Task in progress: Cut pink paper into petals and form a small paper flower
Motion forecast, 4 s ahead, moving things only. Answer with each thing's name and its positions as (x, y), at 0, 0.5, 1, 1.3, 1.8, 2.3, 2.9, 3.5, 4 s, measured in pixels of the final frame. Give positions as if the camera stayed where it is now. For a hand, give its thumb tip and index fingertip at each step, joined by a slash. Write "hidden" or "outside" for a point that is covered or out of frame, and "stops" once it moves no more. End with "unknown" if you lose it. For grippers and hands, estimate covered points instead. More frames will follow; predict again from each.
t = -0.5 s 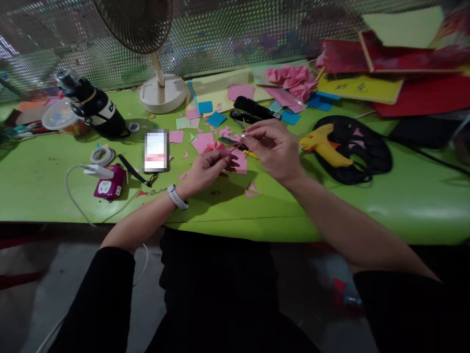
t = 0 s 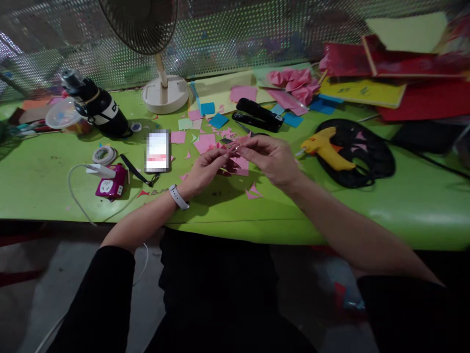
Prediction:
left hand: (231, 154)/(235, 158) (234, 158)/(235, 159) (226, 148)/(228, 151) (230, 151)/(230, 153) (234, 154)/(231, 155) (233, 156)/(232, 156) (233, 154)/(230, 156) (233, 155)/(232, 157) (233, 154)/(227, 159)
right hand: (236, 151)/(237, 153) (235, 151)/(237, 153) (237, 150)/(236, 152) (231, 155)/(233, 159) (232, 156)/(231, 160) (232, 158)/(231, 159) (232, 160)/(230, 161) (231, 163)/(229, 163) (228, 164)/(227, 163)

